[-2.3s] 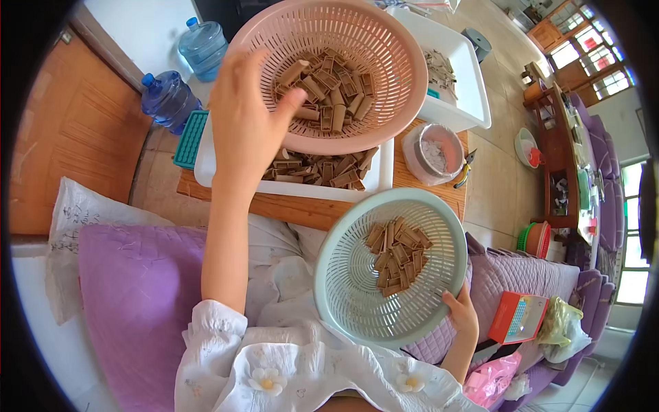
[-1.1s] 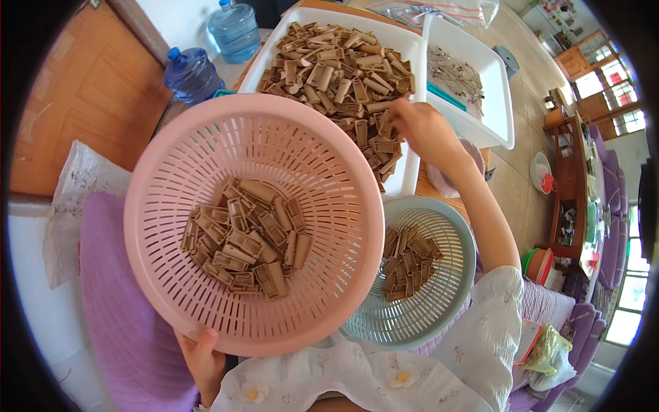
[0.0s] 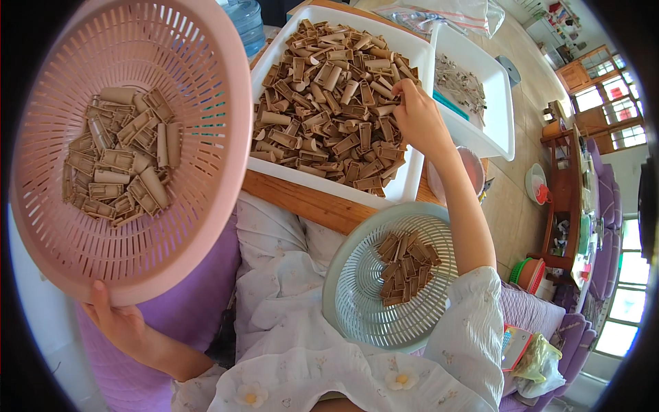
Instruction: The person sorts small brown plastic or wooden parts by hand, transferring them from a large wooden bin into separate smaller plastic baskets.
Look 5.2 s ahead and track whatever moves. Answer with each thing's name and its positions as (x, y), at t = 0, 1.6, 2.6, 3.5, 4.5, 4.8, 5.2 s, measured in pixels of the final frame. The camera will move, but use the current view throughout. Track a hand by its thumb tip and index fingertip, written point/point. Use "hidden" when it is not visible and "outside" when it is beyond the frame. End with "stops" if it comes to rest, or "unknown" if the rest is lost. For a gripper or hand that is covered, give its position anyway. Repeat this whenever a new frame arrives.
pink plastic basket: (130, 149) (150, 155) (161, 158) (165, 157) (168, 162) stops
handful of brown plastic parts: hidden hidden (362, 68) (352, 75) (360, 65) (361, 106) (323, 106)
right hand: (399, 104)/(403, 88) (397, 126)/(397, 113) (369, 80)/(367, 64) (351, 83)/(353, 72) (358, 73)/(360, 60) (365, 116)/(364, 99) (324, 115)/(326, 105)

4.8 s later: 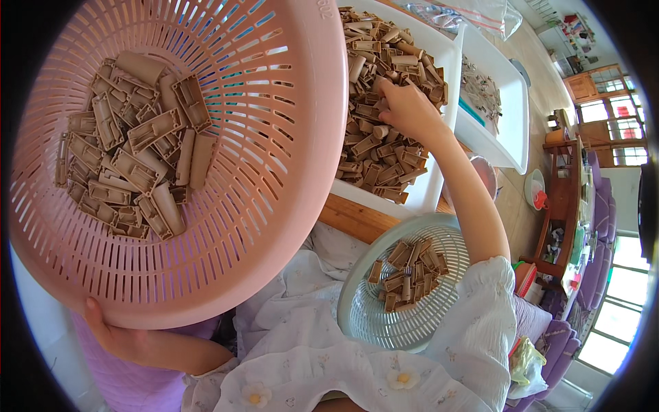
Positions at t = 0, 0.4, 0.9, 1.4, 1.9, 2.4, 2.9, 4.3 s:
pink plastic basket: (170, 154) (166, 152) (170, 153) (169, 152) (177, 153) stops
handful of brown plastic parts: (382, 103) (344, 100) (397, 89) hidden hidden hidden hidden hidden
handful of brown plastic parts: hidden hidden hidden hidden (355, 107) (374, 111) (400, 116) hidden
right hand: (385, 114)/(386, 96) (345, 111)/(347, 100) (399, 101)/(393, 82) (434, 243)/(410, 204) (351, 112)/(357, 108) (355, 133)/(347, 117) (383, 133)/(383, 123) (406, 160)/(410, 138)

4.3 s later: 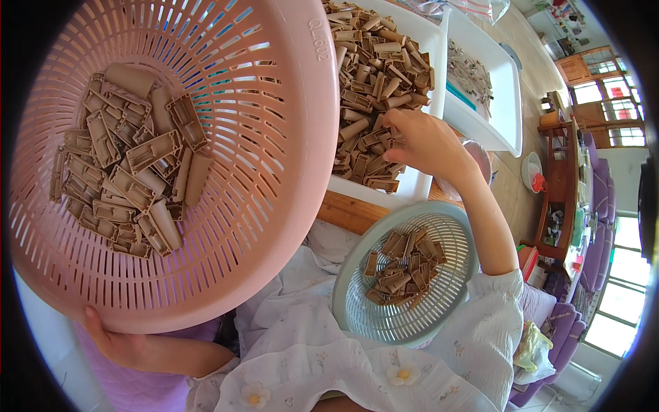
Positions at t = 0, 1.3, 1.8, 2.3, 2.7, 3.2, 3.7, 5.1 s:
pink plastic basket: (168, 160) hidden (180, 163) (179, 159) (182, 159) (186, 160) stops
handful of brown plastic parts: (394, 137) (427, 270) hidden hidden hidden hidden hidden hidden
right hand: (394, 148)/(397, 125) (447, 258)/(425, 217) (385, 176)/(378, 166) (384, 180)/(388, 174) (401, 162)/(402, 162) (399, 181)/(390, 168) (376, 158)/(371, 152) (402, 170)/(412, 148)

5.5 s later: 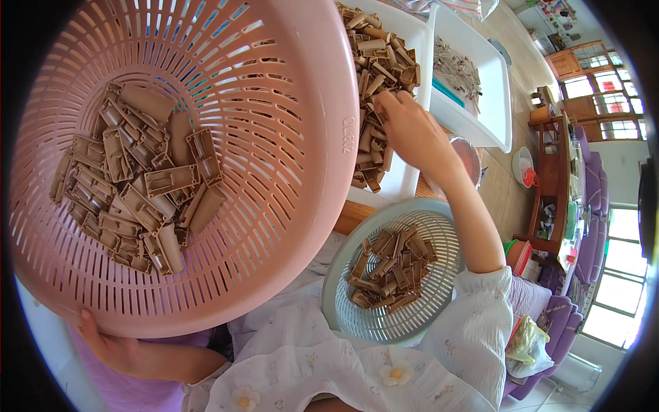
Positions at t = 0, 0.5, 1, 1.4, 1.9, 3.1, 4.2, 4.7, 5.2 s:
pink plastic basket: (180, 165) (186, 160) (188, 165) (189, 166) (193, 165) (175, 166) (137, 154) (166, 164) (124, 122)
handful of brown plastic parts: hidden hidden hidden hidden hidden (404, 145) (426, 217) hidden hidden
left hand: (78, 310)/(72, 285) (80, 308)/(70, 282) (85, 311)/(74, 287) (80, 313)/(72, 286) (81, 310)/(71, 286) (78, 307)/(71, 282) (75, 298)/(70, 273) (63, 274)/(66, 242) (51, 228)/(61, 207)
right hand: (394, 123)/(390, 106) (386, 131)/(390, 119) (405, 193)/(394, 168) (392, 164)/(393, 149) (400, 167)/(403, 142) (409, 149)/(409, 142) (442, 200)/(438, 186) (354, 75)/(363, 76) (355, 43)/(363, 42)

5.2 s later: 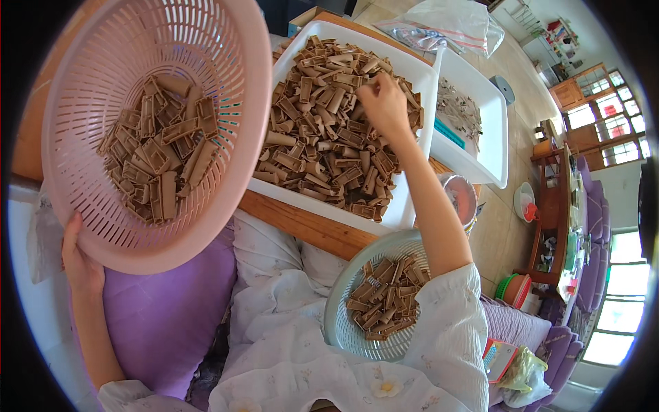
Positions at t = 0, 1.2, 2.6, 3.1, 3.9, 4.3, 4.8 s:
pink plastic basket: (157, 134) (176, 145) (166, 143) (164, 137) (156, 134) (162, 138) (165, 136)
right hand: (366, 87)/(373, 86) (342, 106)/(343, 103) (299, 71)/(308, 64) (297, 58)/(305, 54) (296, 82)/(295, 75) (295, 81)/(311, 62) (337, 86)/(331, 79)

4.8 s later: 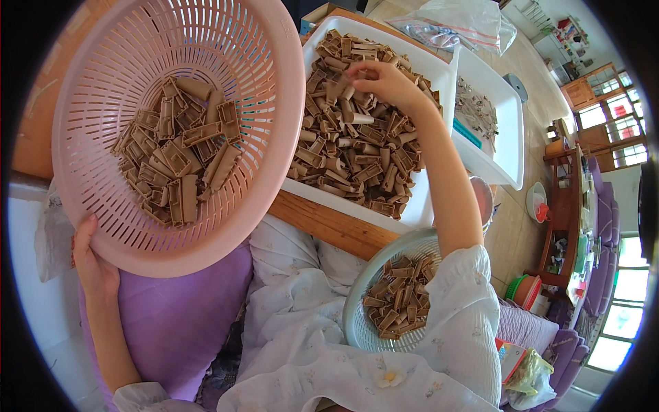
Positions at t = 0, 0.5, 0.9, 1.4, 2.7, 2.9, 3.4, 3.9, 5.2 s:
pink plastic basket: (177, 134) (179, 136) (181, 138) hidden (182, 139) (178, 139) (184, 143) hidden (190, 146)
handful of brown plastic parts: (364, 75) (392, 85) (356, 101) hidden hidden hidden hidden hidden hidden
right hand: (355, 84)/(348, 76) (383, 93)/(379, 82) (367, 108)/(359, 96) (341, 93)/(337, 85) (438, 303)/(420, 277) (418, 178)/(408, 155) (408, 131)/(405, 130) (377, 116)/(380, 107) (439, 120)/(437, 114)

